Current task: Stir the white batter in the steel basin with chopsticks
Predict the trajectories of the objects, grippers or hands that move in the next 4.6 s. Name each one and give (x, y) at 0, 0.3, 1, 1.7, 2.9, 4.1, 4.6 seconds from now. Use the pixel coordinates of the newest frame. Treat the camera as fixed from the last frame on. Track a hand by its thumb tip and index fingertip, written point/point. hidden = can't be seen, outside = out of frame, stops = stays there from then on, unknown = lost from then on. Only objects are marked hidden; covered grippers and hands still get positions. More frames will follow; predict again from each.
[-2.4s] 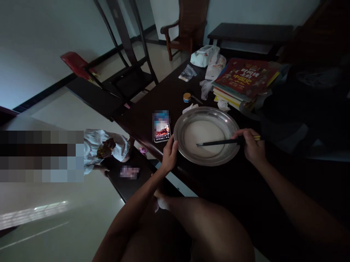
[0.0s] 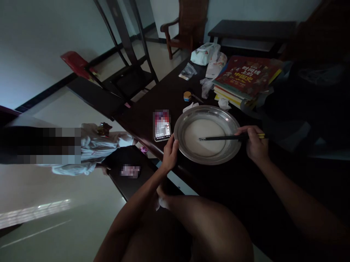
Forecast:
black chopsticks with gold ends: (232, 138) (232, 138) (231, 143) (234, 146) (237, 137) (233, 144) (238, 139)
left hand: (177, 139)/(179, 132) (177, 140)/(179, 132) (176, 141)/(178, 133) (175, 147)/(179, 137) (177, 144)/(179, 134) stops
right hand: (249, 129)/(238, 131) (248, 129)/(238, 131) (251, 131)/(239, 133) (258, 136)/(243, 138) (259, 131)/(247, 131) (258, 132)/(243, 140) (265, 134)/(247, 141)

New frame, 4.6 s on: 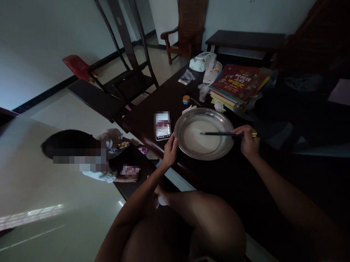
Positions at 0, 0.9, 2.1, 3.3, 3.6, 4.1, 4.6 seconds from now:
right hand: (248, 129)/(236, 136) (240, 130)/(232, 138) (245, 129)/(235, 140) (239, 131)/(231, 140) (240, 131)/(231, 140) (244, 130)/(234, 140) (243, 130)/(233, 140)

